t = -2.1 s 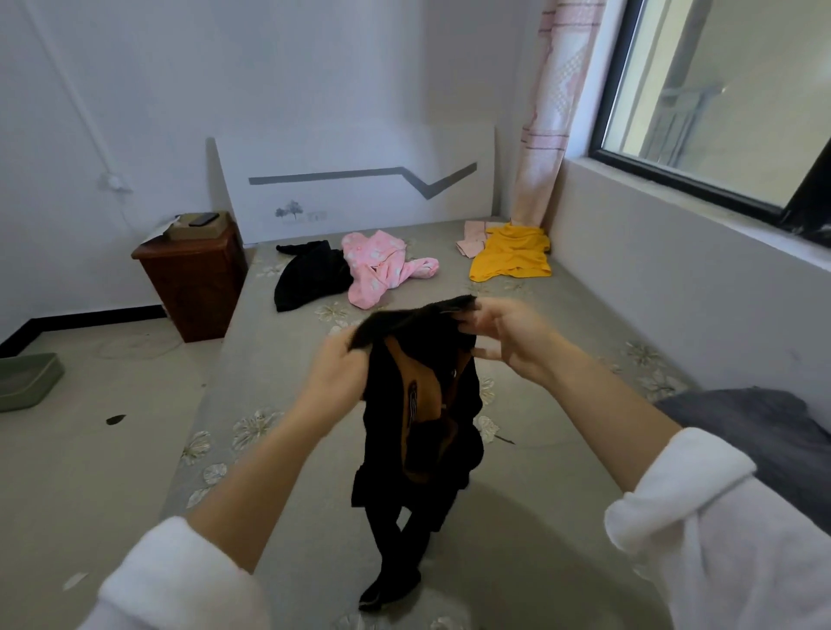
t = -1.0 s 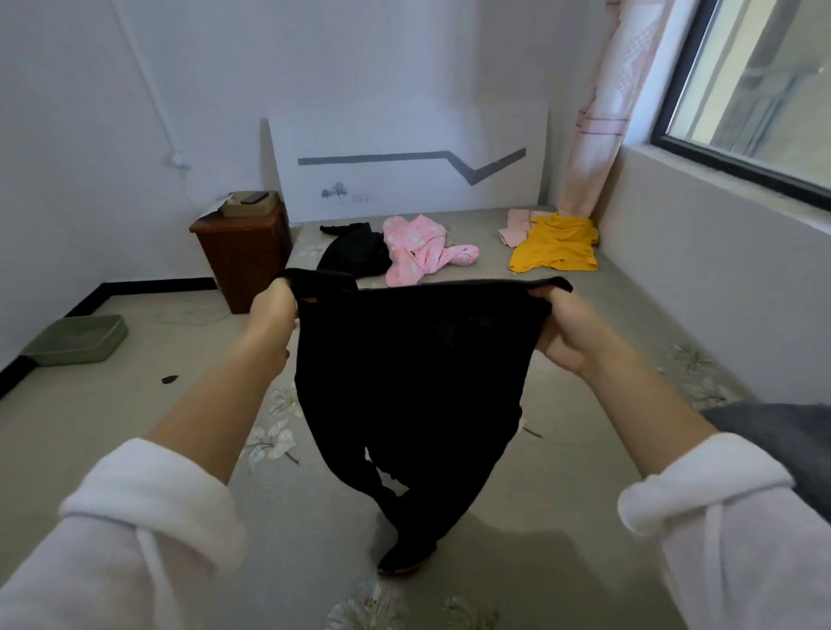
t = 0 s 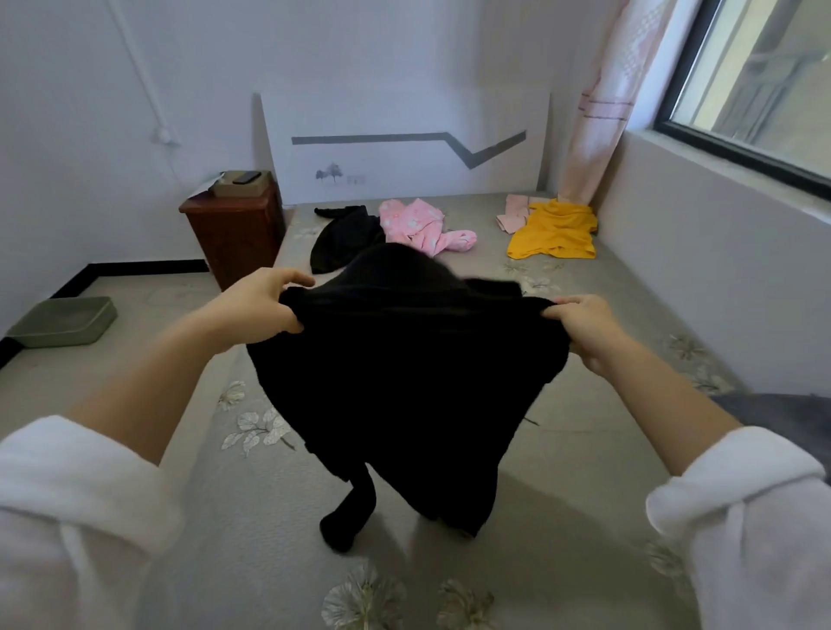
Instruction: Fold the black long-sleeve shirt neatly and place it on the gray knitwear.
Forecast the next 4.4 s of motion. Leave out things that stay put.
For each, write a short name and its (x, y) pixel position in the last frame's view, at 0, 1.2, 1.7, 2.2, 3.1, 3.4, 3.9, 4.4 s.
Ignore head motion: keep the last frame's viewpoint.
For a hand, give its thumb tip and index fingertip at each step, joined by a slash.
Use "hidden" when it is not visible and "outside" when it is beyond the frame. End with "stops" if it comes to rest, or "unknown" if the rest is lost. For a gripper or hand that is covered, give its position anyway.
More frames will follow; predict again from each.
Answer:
black long-sleeve shirt with orange trim: (413, 377) (416, 293) (423, 405) (430, 510) (434, 527) (432, 526) (427, 509) (428, 486)
left hand: (298, 329)/(321, 290) (277, 265)/(284, 266) (305, 460)/(322, 448) outside outside (395, 591)/(389, 567) (398, 494)/(368, 469) (365, 418)/(357, 416)
right hand: (542, 319)/(540, 315) (543, 261)/(528, 255) (550, 424)/(539, 414) (590, 606)/(558, 568) outside (498, 576)/(494, 561) (462, 486)/(464, 455) (481, 412)/(483, 407)

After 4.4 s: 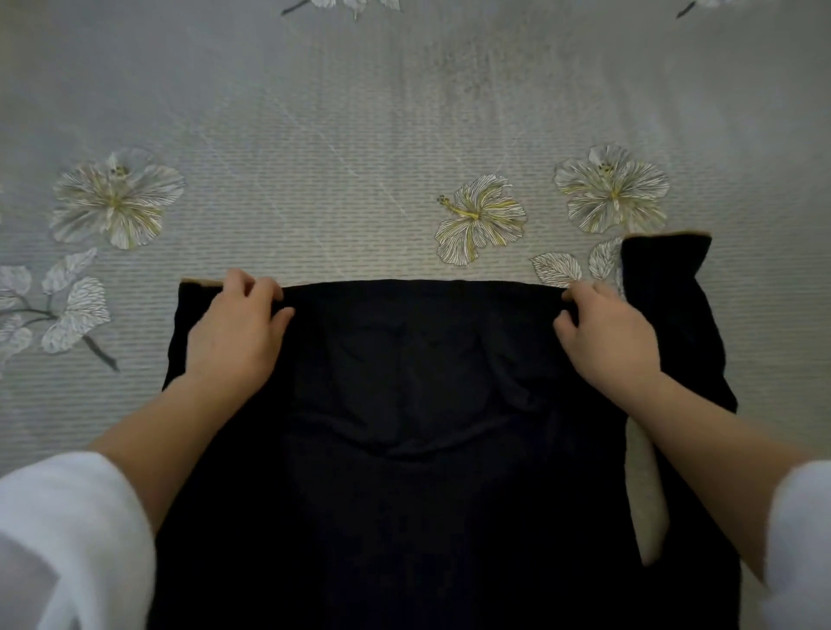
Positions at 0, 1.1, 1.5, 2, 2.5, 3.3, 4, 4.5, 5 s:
black long-sleeve shirt with orange trim: (428, 474) (430, 430) (395, 455) (452, 536) (533, 586) outside (415, 575) (415, 542) (402, 541)
left hand: (288, 305)/(271, 296) (341, 321)/(326, 268) (550, 530)/(536, 455) outside/(727, 622) outside/(664, 603) outside outside/(580, 629) (330, 396)/(324, 392) (268, 352)/(259, 344)
right hand: (567, 309)/(570, 295) (579, 325)/(608, 272) (709, 415)/(709, 425) outside outside outside (664, 593)/(657, 582) (604, 595)/(611, 594) outside

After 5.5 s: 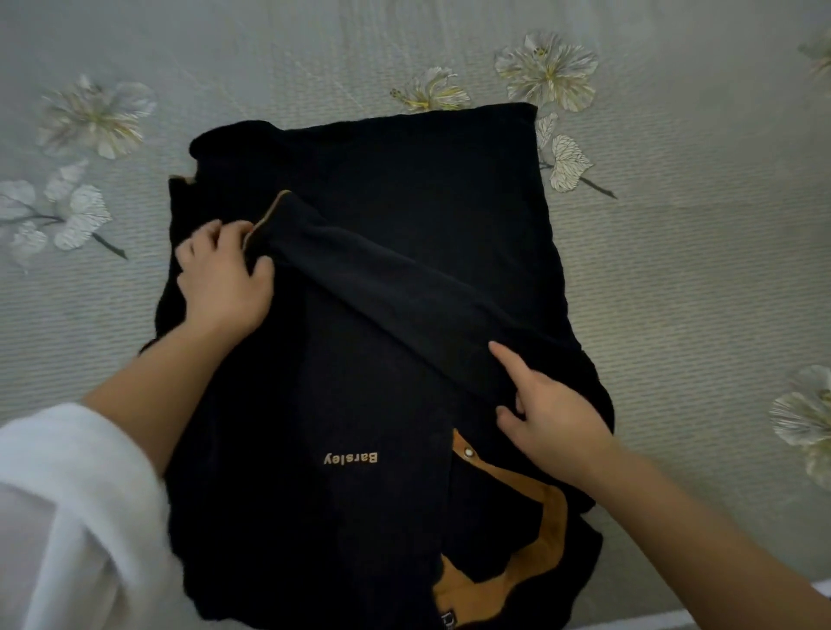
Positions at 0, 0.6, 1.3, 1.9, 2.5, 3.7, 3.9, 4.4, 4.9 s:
black long-sleeve shirt with orange trim: (383, 364) (386, 353) (309, 370) (374, 358) (380, 355) (399, 362) (391, 375) (390, 385) (395, 388)
left hand: (265, 254)/(244, 223) (163, 297)/(151, 304) outside (302, 474)/(279, 405) (256, 547)/(263, 459) (230, 439)/(214, 397) (303, 521)/(297, 441) outside/(320, 542) (326, 627)/(360, 559)
right hand: (492, 402)/(491, 332) (309, 428)/(312, 329) (305, 433)/(308, 333) (435, 331)/(440, 331) (450, 191)/(446, 194) (486, 263)/(509, 244) (443, 314)/(465, 256) (598, 524)/(562, 448) (548, 532)/(527, 473)

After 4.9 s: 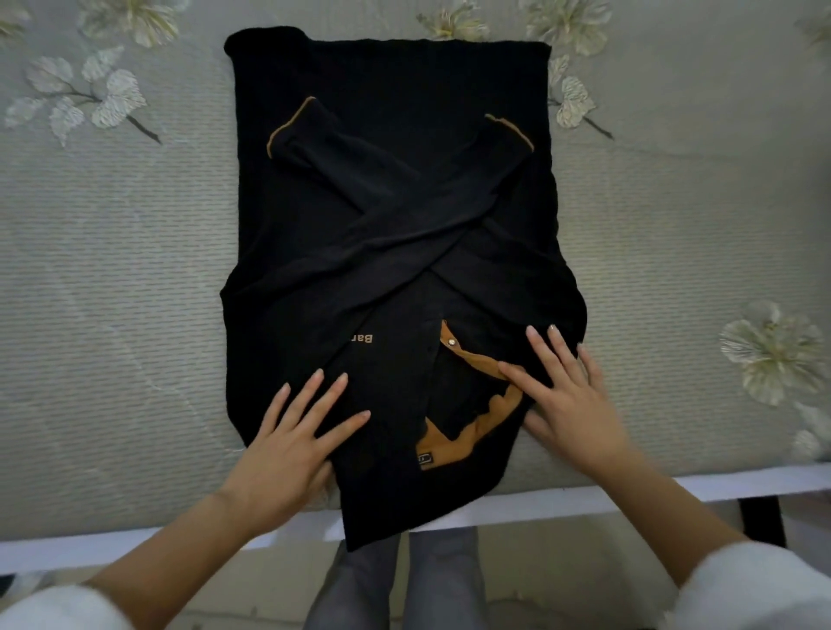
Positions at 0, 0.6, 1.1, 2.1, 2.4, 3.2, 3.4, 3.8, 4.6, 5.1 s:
black long-sleeve shirt with orange trim: (400, 279) (405, 287) (404, 302) (408, 252) (410, 252) (410, 294) (410, 286) (406, 293) (391, 296) (318, 291)
left hand: (328, 459)/(358, 419) (355, 424)/(276, 451) (305, 372)/(302, 370) (292, 271)/(238, 260) (271, 311)/(241, 299) (365, 261)/(344, 212) (385, 263)/(351, 212) (410, 288)/(377, 230) (563, 365)/(574, 328) (339, 360)/(335, 336)
right hand: (520, 413)/(508, 364) (535, 412)/(555, 426) (534, 346)/(553, 364) (532, 263)/(563, 258) (541, 303)/(550, 311) (505, 205)/(514, 195) (506, 193)/(525, 156) (557, 209)/(578, 192) (518, 231)/(551, 197) (368, 171)/(395, 98)

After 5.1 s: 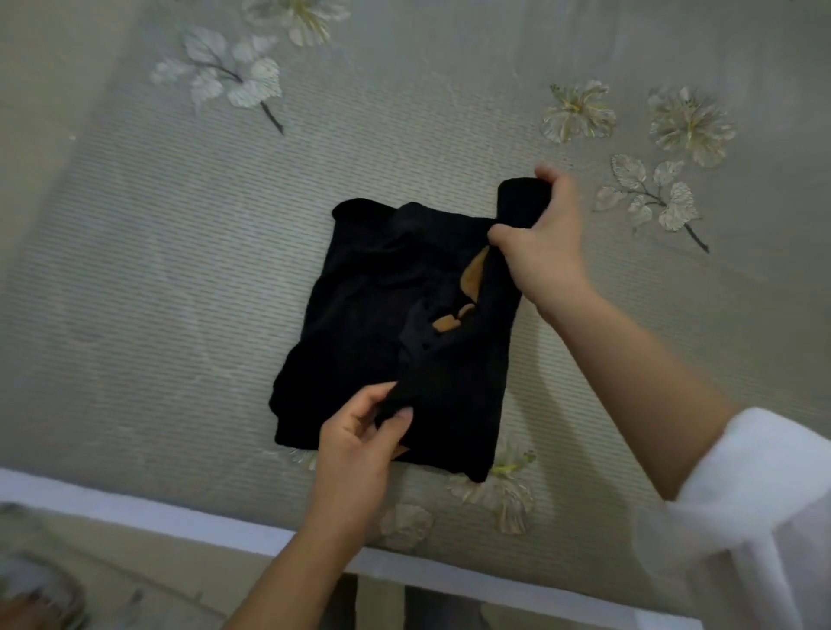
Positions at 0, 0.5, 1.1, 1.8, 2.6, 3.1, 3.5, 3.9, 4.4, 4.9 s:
black long-sleeve shirt with orange trim: (409, 331) (375, 343) (386, 340) (348, 363) (430, 437) outside outside outside outside outside
left hand: (412, 406)/(423, 387) (287, 430)/(291, 427) (316, 406)/(299, 381) (173, 347)/(131, 348) (307, 396)/(282, 357) outside/(816, 281) outside outside outside outside
right hand: (490, 230)/(535, 169) (386, 247)/(392, 197) (395, 247)/(401, 194) (416, 301)/(462, 283) (542, 427)/(544, 392) outside outside outside outside outside

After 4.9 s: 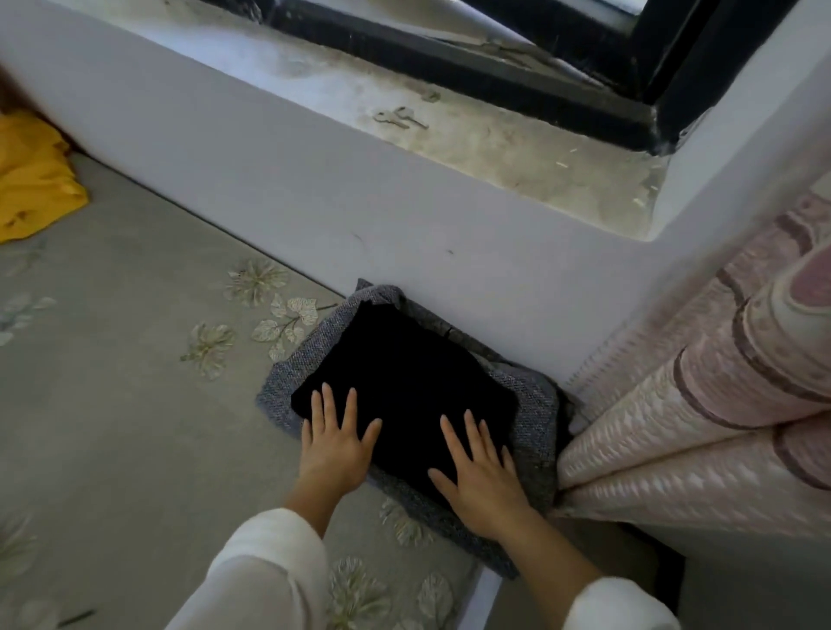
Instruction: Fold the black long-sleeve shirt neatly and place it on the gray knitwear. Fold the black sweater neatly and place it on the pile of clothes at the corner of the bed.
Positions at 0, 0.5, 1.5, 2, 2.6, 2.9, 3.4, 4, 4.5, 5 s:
left hand: (374, 421)/(348, 386) (255, 567)/(234, 530) unknown
right hand: (431, 467)/(447, 413) (344, 553)/(348, 503) unknown

